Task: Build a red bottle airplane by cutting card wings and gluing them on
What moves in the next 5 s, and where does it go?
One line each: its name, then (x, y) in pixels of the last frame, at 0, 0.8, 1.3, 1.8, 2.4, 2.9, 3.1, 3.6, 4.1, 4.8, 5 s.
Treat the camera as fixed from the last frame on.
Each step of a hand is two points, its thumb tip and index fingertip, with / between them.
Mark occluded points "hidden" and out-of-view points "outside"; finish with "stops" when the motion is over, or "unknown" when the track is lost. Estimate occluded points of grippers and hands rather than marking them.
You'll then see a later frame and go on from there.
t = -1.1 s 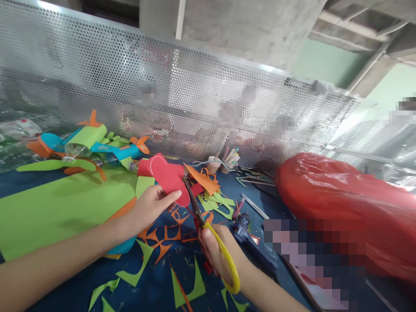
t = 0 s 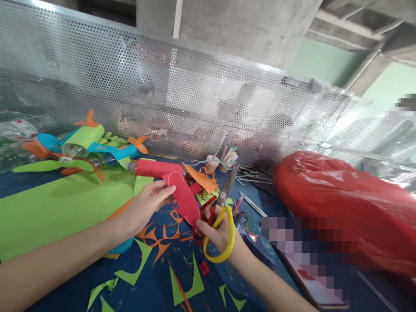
red oval card wing: (184, 198) (180, 215) (176, 213) (175, 212) (182, 217) (185, 218) (185, 218) (185, 217) (175, 212) (166, 200) (165, 199)
scissors with yellow and red handles: (218, 209) (205, 226) (203, 226) (203, 227) (204, 225) (203, 224) (203, 224) (203, 224) (205, 222) stops
left hand: (179, 187)/(181, 188) (184, 191)/(188, 195) (186, 192)/(190, 191) (186, 195)/(190, 192) (187, 196)/(191, 193) (187, 199)/(189, 198) (187, 199)/(189, 199) (186, 199)/(187, 199) (184, 193)/(186, 194) (178, 186)/(180, 189) (177, 186)/(178, 185)
right hand: (194, 218)/(209, 219) (205, 230)/(201, 256) (202, 232)/(197, 248) (201, 232)/(198, 251) (202, 228)/(192, 246) (201, 224)/(198, 249) (200, 221)/(195, 242) (198, 221)/(196, 241) (200, 221)/(208, 245) (201, 217)/(208, 242) (202, 216)/(206, 241)

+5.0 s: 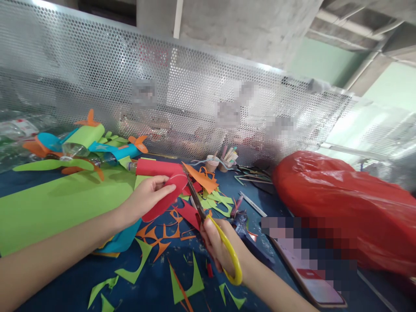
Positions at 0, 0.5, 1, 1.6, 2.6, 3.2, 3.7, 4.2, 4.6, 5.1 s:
red oval card wing: (165, 198) (170, 195) (163, 199) (154, 204) (154, 204) (151, 183) (157, 192) stops
scissors with yellow and red handles: (205, 220) (206, 223) (200, 234) (201, 232) (204, 230) stops
left hand: (177, 185)/(178, 184) (195, 212)/(196, 221) unknown
right hand: (202, 215)/(206, 240) (204, 221)/(203, 248) (201, 236)/(193, 260) (202, 239)/(187, 260) (204, 231)/(195, 258) (204, 231)/(199, 252) (202, 238)/(192, 246) (202, 235)/(193, 246) (204, 228)/(196, 251) (204, 226)/(200, 249)

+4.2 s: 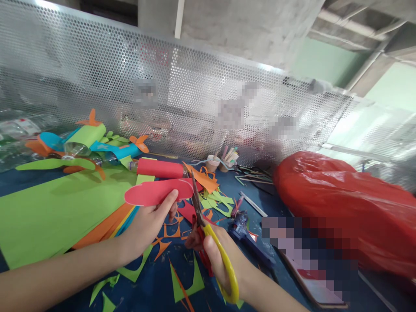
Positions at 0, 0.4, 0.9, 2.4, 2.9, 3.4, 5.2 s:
red oval card wing: (159, 192) (159, 193) (159, 190) (159, 175) (159, 174) (159, 174) (163, 178)
left hand: (177, 190)/(174, 211) (178, 192)/(173, 212) (176, 189)/(172, 209) (169, 180)/(167, 196) (168, 179)/(166, 194) (171, 180)/(167, 197) (178, 184)/(180, 190)
right hand: (203, 235)/(194, 245) (205, 227)/(197, 251) (205, 226)/(201, 249) (201, 228)/(191, 253) (199, 230)/(187, 254) (199, 235)/(197, 263) (201, 239)/(198, 256)

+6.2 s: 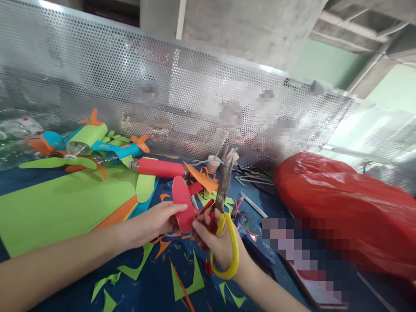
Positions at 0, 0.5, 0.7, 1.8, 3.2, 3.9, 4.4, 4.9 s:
red oval card wing: (183, 205) (184, 204) (182, 208) (183, 204) (186, 206) (185, 206) (184, 202) (179, 191)
scissors with yellow and red handles: (218, 212) (219, 210) (221, 208) (209, 215) (204, 224) (203, 223) (206, 215) (212, 212)
left hand: (191, 204)/(197, 214) (192, 206)/(203, 211) (191, 206)/(196, 205) (186, 193)/(191, 196) (189, 195)/(194, 197) (188, 194)/(193, 195) (185, 191)/(192, 194) (176, 185)/(183, 189)
right hand: (192, 219)/(207, 224) (192, 218)/(208, 221) (197, 216)/(210, 218) (205, 217)/(194, 232) (197, 227)/(189, 240) (198, 226)/(203, 245) (196, 216)/(203, 236) unknown

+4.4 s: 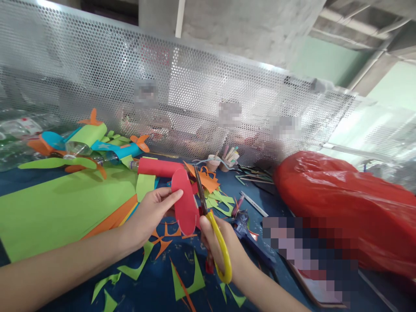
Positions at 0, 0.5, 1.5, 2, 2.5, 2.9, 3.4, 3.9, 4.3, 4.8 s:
red oval card wing: (184, 202) (179, 191) (189, 200) (185, 234) (184, 191) (181, 186) stops
scissors with yellow and red handles: (206, 215) (212, 211) (224, 204) (221, 203) (212, 212) (204, 220) (204, 223) stops
left hand: (185, 191)/(192, 194) (176, 184)/(183, 189) (187, 195)/(183, 184) (189, 237)/(192, 234) (185, 188)/(189, 190) (182, 184)/(186, 185) stops

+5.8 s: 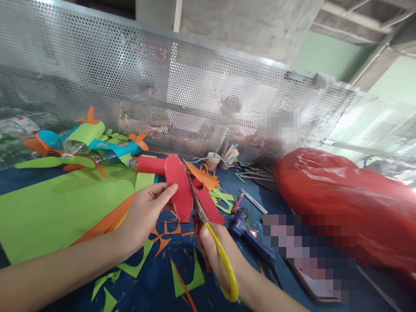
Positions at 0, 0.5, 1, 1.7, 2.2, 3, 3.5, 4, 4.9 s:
red oval card wing: (179, 187) (179, 187) (177, 189) (177, 198) (178, 198) (178, 198) (176, 200) (178, 204) (179, 206)
right hand: (198, 225)/(202, 246) (196, 223)/(205, 244) (192, 227)/(205, 245) (200, 238)/(195, 253) (196, 234)/(200, 249) (195, 232)/(199, 249) (194, 234)/(201, 255) (200, 233)/(197, 256) (195, 230)/(202, 249)

